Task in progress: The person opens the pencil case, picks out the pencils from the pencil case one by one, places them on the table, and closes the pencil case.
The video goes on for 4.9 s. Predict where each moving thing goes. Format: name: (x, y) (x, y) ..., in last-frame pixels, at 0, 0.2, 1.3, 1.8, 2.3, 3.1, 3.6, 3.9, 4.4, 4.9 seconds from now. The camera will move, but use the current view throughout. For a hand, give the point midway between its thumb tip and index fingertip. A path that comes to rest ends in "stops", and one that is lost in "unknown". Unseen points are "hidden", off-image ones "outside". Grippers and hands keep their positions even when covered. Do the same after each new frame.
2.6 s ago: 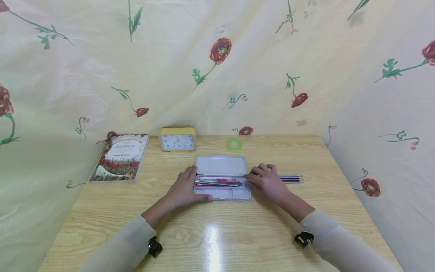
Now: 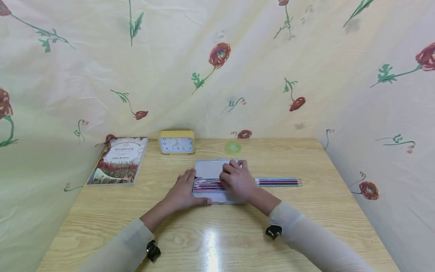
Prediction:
blue striped pencil: (219, 181) (223, 179) (270, 180) (278, 185) stops
right hand: (228, 181) (232, 179) (274, 182) (283, 188) (283, 188) (265, 184) (243, 186) (241, 186) (238, 186) (225, 184)

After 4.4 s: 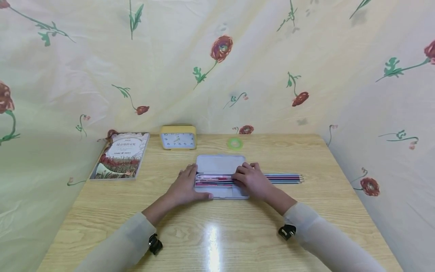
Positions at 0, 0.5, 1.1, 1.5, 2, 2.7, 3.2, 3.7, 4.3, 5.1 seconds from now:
red striped pencil: (220, 181) (220, 182) (219, 180) (219, 178) (232, 173) (265, 173) (280, 181) (281, 185) stops
right hand: (240, 181) (227, 180) (223, 180) (226, 178) (239, 175) (269, 175) (283, 182) (286, 186) (286, 185) (257, 181)

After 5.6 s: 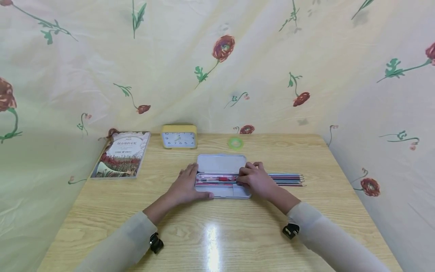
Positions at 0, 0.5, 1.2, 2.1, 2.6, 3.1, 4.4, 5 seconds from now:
dark green striped pencil: (222, 182) (222, 182) (221, 180) (220, 176) (230, 175) (275, 182) (282, 189) (282, 189)
right hand: (246, 183) (242, 182) (230, 180) (228, 177) (252, 176) (279, 184) (257, 187) (240, 188)

